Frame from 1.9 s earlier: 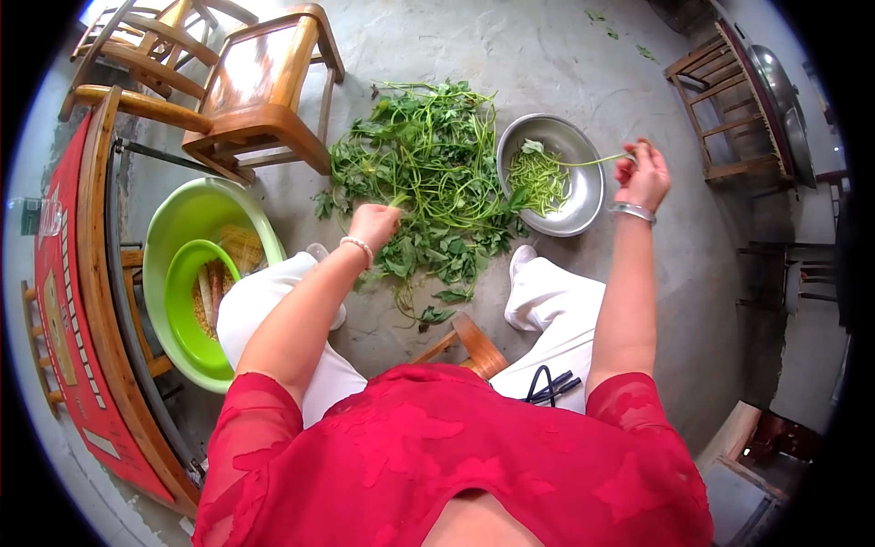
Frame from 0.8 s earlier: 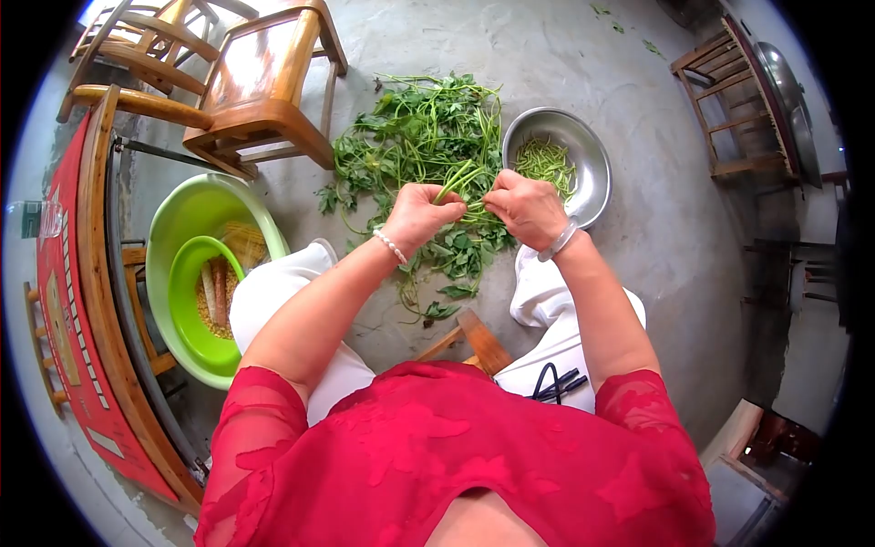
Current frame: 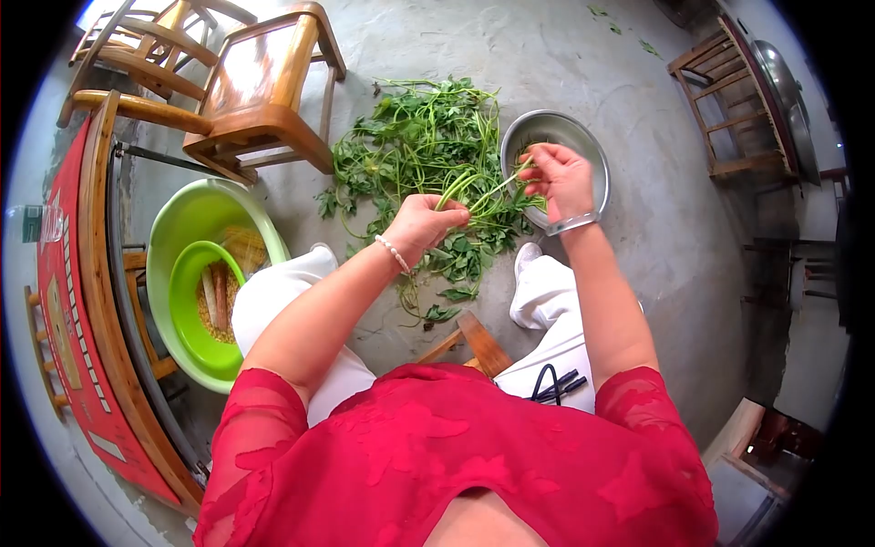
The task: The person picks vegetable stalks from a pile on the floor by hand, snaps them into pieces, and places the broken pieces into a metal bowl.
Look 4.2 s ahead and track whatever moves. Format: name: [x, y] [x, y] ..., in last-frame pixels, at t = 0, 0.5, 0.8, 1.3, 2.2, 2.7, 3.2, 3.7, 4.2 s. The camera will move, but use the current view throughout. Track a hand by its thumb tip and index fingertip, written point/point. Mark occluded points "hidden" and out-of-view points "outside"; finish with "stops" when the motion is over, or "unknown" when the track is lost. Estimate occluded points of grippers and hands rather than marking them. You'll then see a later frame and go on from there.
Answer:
bunch of green stalks: [453, 190] [447, 185] [451, 185] [450, 176] [386, 186] [434, 170] [448, 182] [454, 185] [458, 187]
single green vegetable stalk: [498, 187] [492, 206] [470, 202] [468, 199] [596, 150] [503, 172] [487, 183] [474, 195] [489, 191]
left hand: [467, 214]/[464, 216] [463, 209]/[459, 208] [467, 212]/[464, 207] [466, 198]/[463, 199] [406, 205]/[402, 207] [451, 191]/[450, 186] [460, 206]/[457, 206] [465, 208]/[462, 210] [470, 209]/[466, 212]
right hand: [537, 148]/[532, 147] [525, 168]/[522, 166] [473, 197]/[471, 199] [471, 207]/[469, 207] [651, 140]/[645, 140] [526, 152]/[522, 153] [515, 174]/[513, 156] [485, 190]/[485, 194] [512, 166]/[505, 168]

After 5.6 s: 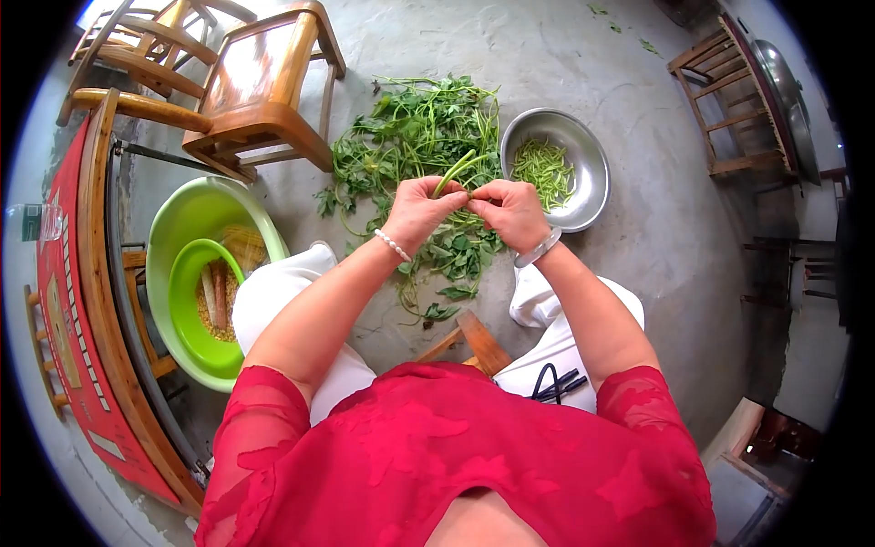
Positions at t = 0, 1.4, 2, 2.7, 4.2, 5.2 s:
bunch of green stalks: [454, 172] [409, 196] [456, 180] [441, 174] [459, 190] [455, 181]
single green vegetable stalk: [468, 196] [566, 154] [489, 186] [471, 185] [468, 204] [470, 198]
left hand: [466, 191]/[464, 192] [423, 216]/[418, 216] [470, 202]/[469, 194] [448, 195]/[449, 195] [460, 213]/[461, 213] [462, 203]/[463, 204]
right hand: [470, 205]/[473, 201] [604, 129]/[600, 130] [518, 158]/[513, 159] [496, 191]/[493, 180] [482, 210]/[481, 203] [480, 201]/[475, 192]

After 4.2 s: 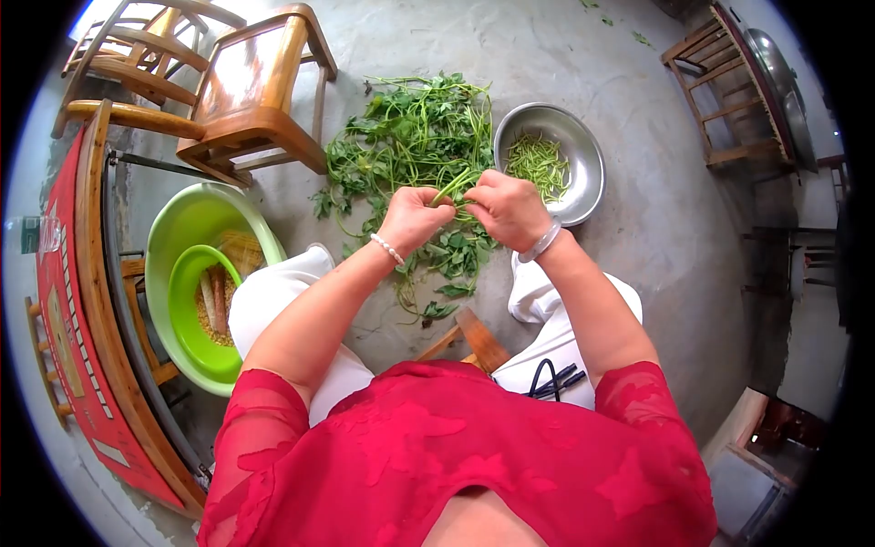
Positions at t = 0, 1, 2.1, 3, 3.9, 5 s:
bunch of green stalks: [450, 187] [446, 178] [445, 213] [458, 192] [455, 198] [441, 193]
single green vegetable stalk: [459, 201] [461, 195] [508, 168] [478, 182] [463, 201] [450, 216]
left hand: [452, 210]/[453, 210] [453, 200]/[454, 202] [449, 236]/[445, 226] [458, 206]/[465, 215] [452, 211]/[452, 215] [443, 209]/[440, 217]
right hand: [474, 206]/[472, 200] [471, 198]/[466, 188] [516, 151]/[512, 148] [487, 168]/[487, 174] [472, 205]/[470, 201] [461, 218]/[461, 213]

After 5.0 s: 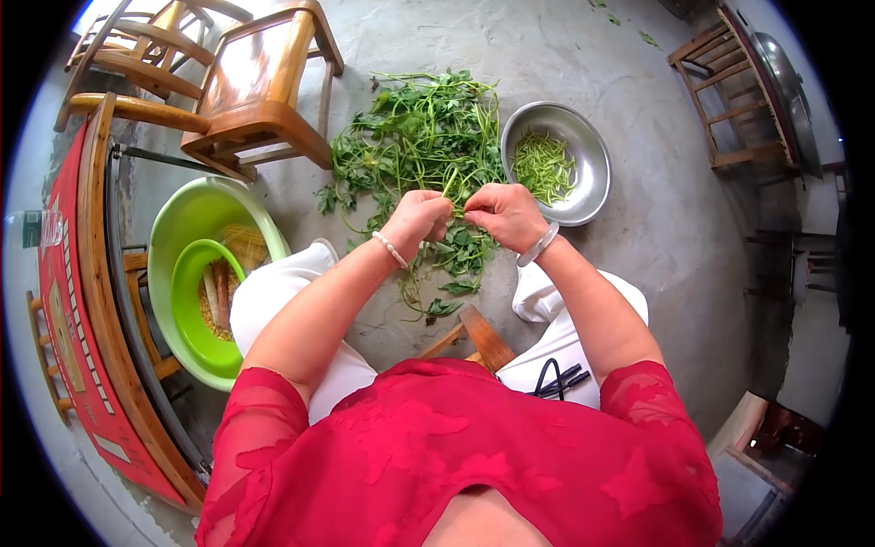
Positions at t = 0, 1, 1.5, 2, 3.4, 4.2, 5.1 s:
bunch of green stalks: [450, 190] [458, 194] [456, 194] [427, 199] [422, 214] hidden hidden
single green vegetable stalk: [458, 213] [458, 208] [478, 186] [538, 154] [535, 162] hidden [486, 203]
left hand: [451, 206]/[448, 214] [458, 209]/[451, 212] [450, 210]/[445, 213] [422, 212]/[419, 214] [427, 230]/[423, 227] [426, 213]/[419, 210] [457, 219]/[455, 217]
right hand: [469, 216]/[470, 211] [465, 215]/[460, 205] [504, 163]/[501, 158] [604, 127]/[604, 123] [570, 127]/[567, 122] unknown

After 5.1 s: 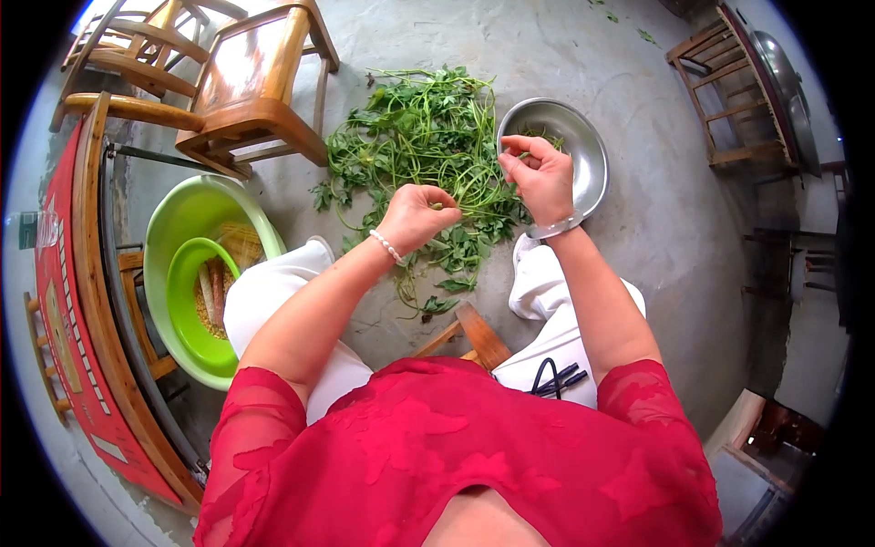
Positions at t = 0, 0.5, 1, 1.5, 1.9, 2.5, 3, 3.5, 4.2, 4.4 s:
single green vegetable stalk: [481, 200] [461, 208] [465, 204] [462, 206] [461, 201] [474, 194] [481, 194] [459, 192] [456, 202] [467, 193]
left hand: [452, 216]/[450, 214] [450, 210]/[450, 207] [461, 209]/[462, 211] [451, 210]/[451, 205] [450, 207]/[449, 206] [454, 212]/[452, 212] [457, 202]/[457, 201] [453, 193]/[453, 181] [450, 206]/[448, 210] [443, 209]/[441, 213]
right hand: [500, 159]/[500, 142] [474, 206]/[475, 206] [470, 196]/[465, 197] [476, 205]/[474, 204] [471, 200]/[467, 199] [490, 170]/[486, 167] [527, 154]/[527, 142] [471, 197]/[472, 192] [466, 200]/[466, 195] [485, 175]/[483, 174]

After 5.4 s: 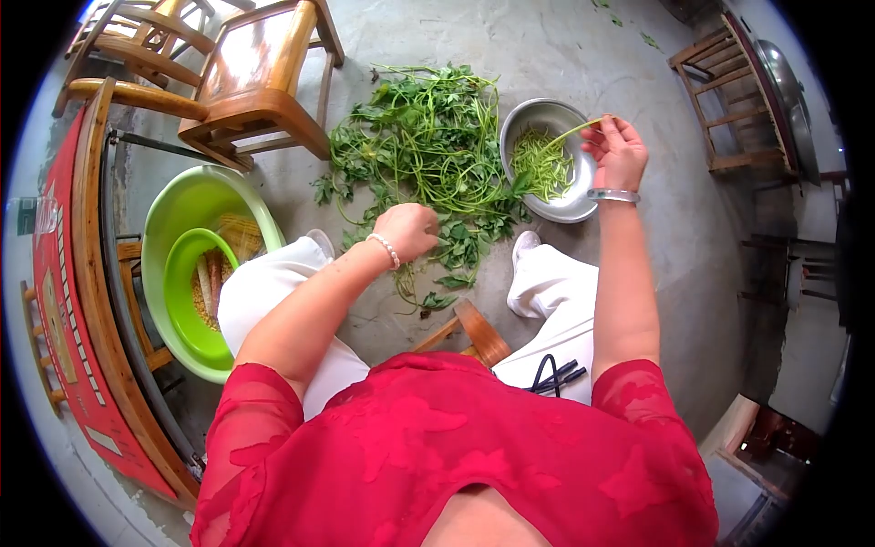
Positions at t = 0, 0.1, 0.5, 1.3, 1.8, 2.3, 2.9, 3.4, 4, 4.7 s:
single green vegetable stalk: [569, 131] [552, 135] [479, 176] [469, 199] [473, 202] [463, 199] [478, 182] [493, 180] [496, 194] [467, 194]
left hand: [436, 238]/[428, 234] [444, 223]/[438, 219] [459, 206]/[455, 203] [458, 212]/[450, 206] [467, 219]/[461, 212] [447, 193]/[445, 187] [464, 200]/[459, 201] [462, 206]/[460, 209] [463, 202]/[461, 202] [460, 190]/[457, 184]
right hand: [607, 117]/[604, 115] [579, 118]/[574, 118] [506, 151]/[503, 147] [478, 188]/[479, 193] [477, 185]/[478, 189] [481, 202]/[481, 199] [492, 166]/[488, 172] [519, 146]/[511, 151] [520, 153]/[518, 154] [472, 202]/[475, 201]

